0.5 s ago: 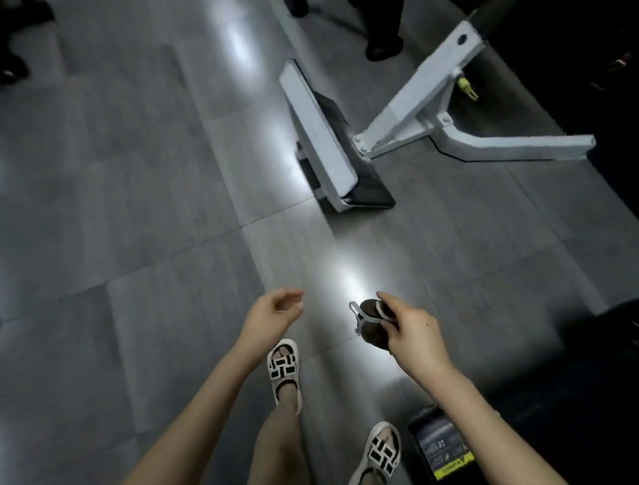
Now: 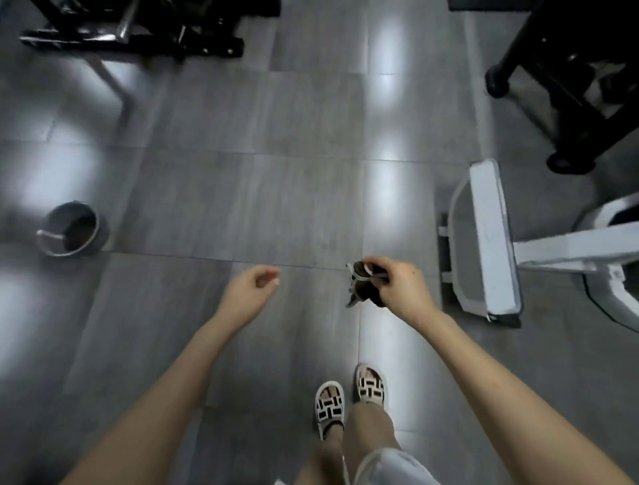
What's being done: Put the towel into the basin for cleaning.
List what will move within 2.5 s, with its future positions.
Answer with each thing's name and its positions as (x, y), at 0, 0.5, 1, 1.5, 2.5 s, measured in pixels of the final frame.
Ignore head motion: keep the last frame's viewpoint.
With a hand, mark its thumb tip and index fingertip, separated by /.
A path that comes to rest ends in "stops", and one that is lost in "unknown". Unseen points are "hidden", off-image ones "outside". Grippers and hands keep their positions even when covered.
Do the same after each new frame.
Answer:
dark brown towel with light trim: (365, 284) (186, 174) (68, 169) (56, 182) (88, 217)
left hand: (274, 280)/(276, 272) (64, 206)/(70, 204) outside outside (39, 225)/(47, 225)
right hand: (380, 282)/(362, 265) (184, 162)/(181, 152) (71, 158)/(71, 157) (60, 176)/(63, 175) (90, 214)/(96, 207)

